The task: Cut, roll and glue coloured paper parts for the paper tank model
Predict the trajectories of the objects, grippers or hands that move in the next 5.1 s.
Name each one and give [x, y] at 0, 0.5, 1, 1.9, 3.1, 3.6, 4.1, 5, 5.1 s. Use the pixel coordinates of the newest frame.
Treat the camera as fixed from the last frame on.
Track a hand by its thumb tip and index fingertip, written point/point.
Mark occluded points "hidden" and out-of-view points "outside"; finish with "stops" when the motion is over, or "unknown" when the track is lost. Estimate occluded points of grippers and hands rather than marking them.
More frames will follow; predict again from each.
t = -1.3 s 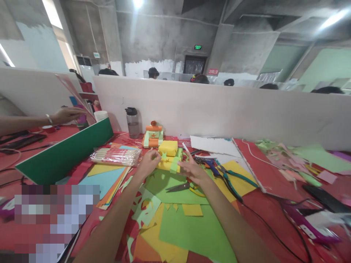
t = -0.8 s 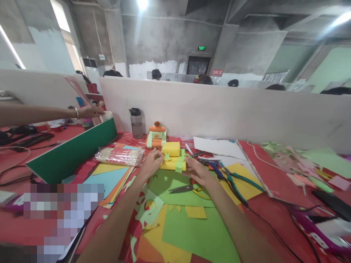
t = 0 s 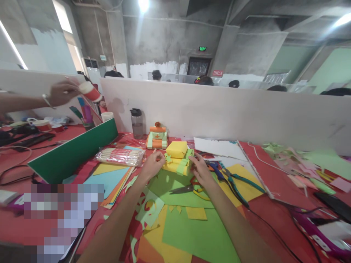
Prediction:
left hand: [164, 158]/[163, 162] [160, 159]/[159, 160] [163, 160]/[163, 160] [167, 159]/[168, 160] [167, 157]/[167, 151] [170, 161]/[168, 152] [168, 156]/[167, 153] [164, 150]/[162, 156] [163, 150]/[163, 155]
right hand: [188, 156]/[192, 152] [187, 156]/[198, 146] [186, 159]/[196, 145] [185, 157]/[194, 145] [187, 157]/[188, 152] [185, 158]/[187, 153] [186, 158]/[187, 153] [193, 156]/[192, 151] [193, 156]/[192, 151]

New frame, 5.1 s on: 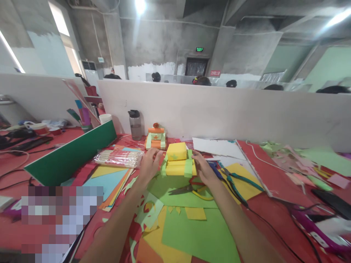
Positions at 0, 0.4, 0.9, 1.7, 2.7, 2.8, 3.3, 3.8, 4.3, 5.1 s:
left hand: [161, 151]/[162, 156] [163, 153]/[163, 154] [171, 163]/[168, 152] [167, 156]/[168, 152] [169, 161]/[168, 151] [169, 159]/[168, 151] [166, 158]/[170, 152] [169, 161]/[169, 152] [170, 161]/[169, 152] [166, 160]/[171, 152]
right hand: [191, 156]/[191, 151] [191, 156]/[191, 151] [186, 158]/[187, 151] [187, 158]/[187, 152] [184, 159]/[186, 151] [185, 159]/[186, 151] stops

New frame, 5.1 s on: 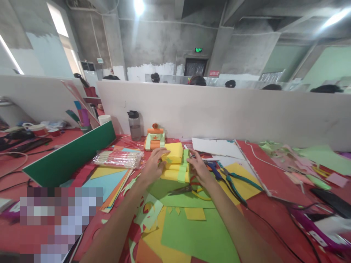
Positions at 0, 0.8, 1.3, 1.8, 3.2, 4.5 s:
yellow and green paper tank: [175, 162] [177, 157] [182, 155] [183, 155] [168, 159] [168, 157]
left hand: [165, 161]/[170, 152] [166, 156]/[163, 145] [172, 164]/[167, 145] [173, 166]/[167, 145] [159, 157]/[158, 152] [160, 162]/[156, 151]
right hand: [186, 158]/[188, 150] [189, 157]/[193, 142] [192, 158]/[199, 140] [191, 158]/[199, 140] [175, 172]/[175, 158] [175, 169]/[176, 154]

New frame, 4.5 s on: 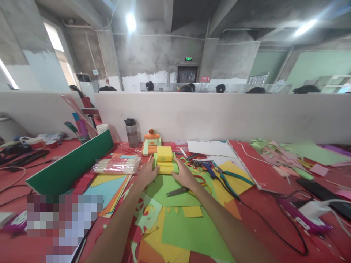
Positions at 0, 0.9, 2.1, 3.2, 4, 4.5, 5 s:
yellow and green paper tank: [165, 160] [165, 160] [166, 160] [166, 160] [165, 151] stops
long green paper sheet with star cutout: [169, 188] [169, 188] [169, 188] [169, 188] [168, 190] [171, 191] [172, 153]
scissors with red and yellow handles: [185, 190] [185, 190] [185, 190] [185, 190] [185, 192] [185, 183] [185, 183]
left hand: [158, 166]/[153, 156] [154, 163]/[156, 161] [152, 166]/[157, 162] [152, 165]/[157, 161] [164, 180]/[167, 175] [164, 173]/[163, 176] [152, 154]/[152, 158]
right hand: [172, 172]/[173, 157] [173, 171]/[173, 158] [176, 171]/[173, 158] [179, 170]/[174, 163] [179, 197]/[180, 191] [180, 186]/[176, 184] [183, 187]/[182, 187]

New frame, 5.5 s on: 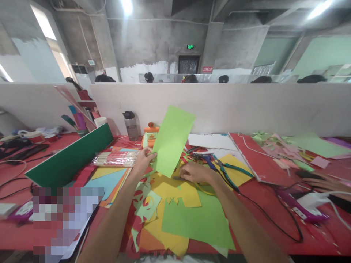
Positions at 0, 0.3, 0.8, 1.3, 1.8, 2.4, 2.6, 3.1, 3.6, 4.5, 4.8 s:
long green paper sheet with star cutout: [172, 141] [172, 141] [171, 147] [171, 170] [170, 189] [170, 189] [169, 190] [169, 189] [170, 188] stops
left hand: [158, 153]/[151, 154] [161, 155]/[157, 152] [165, 156]/[165, 152] [164, 158]/[164, 154] [161, 158]/[155, 164] [156, 159]/[152, 164] [155, 158]/[151, 163] [156, 158]/[153, 163] stops
right hand: [182, 177]/[181, 178] [181, 157]/[180, 165] [180, 159]/[176, 157] [180, 166]/[176, 162] [178, 164]/[178, 159] [179, 164]/[178, 158] [178, 163]/[178, 158] [180, 163]/[179, 158] [181, 161]/[181, 159] [181, 159]/[181, 161] [181, 158]/[181, 160]

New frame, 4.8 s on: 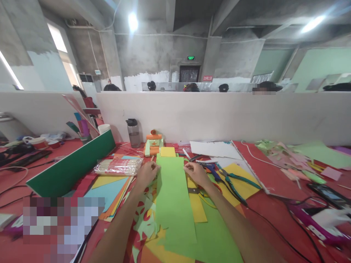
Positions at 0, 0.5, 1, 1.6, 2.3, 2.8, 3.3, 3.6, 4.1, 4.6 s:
small light green paper scrap: hidden hidden hidden hidden hidden hidden hidden [148, 152] [148, 152] [177, 174]
right hand: [184, 167]/[184, 169] [184, 167]/[183, 168] [184, 167]/[183, 168] [199, 157]/[198, 159] [192, 166]/[192, 168] [193, 164]/[192, 168] [193, 163]/[193, 166] [192, 163]/[191, 165] [189, 163]/[189, 167] [177, 172]/[173, 170]

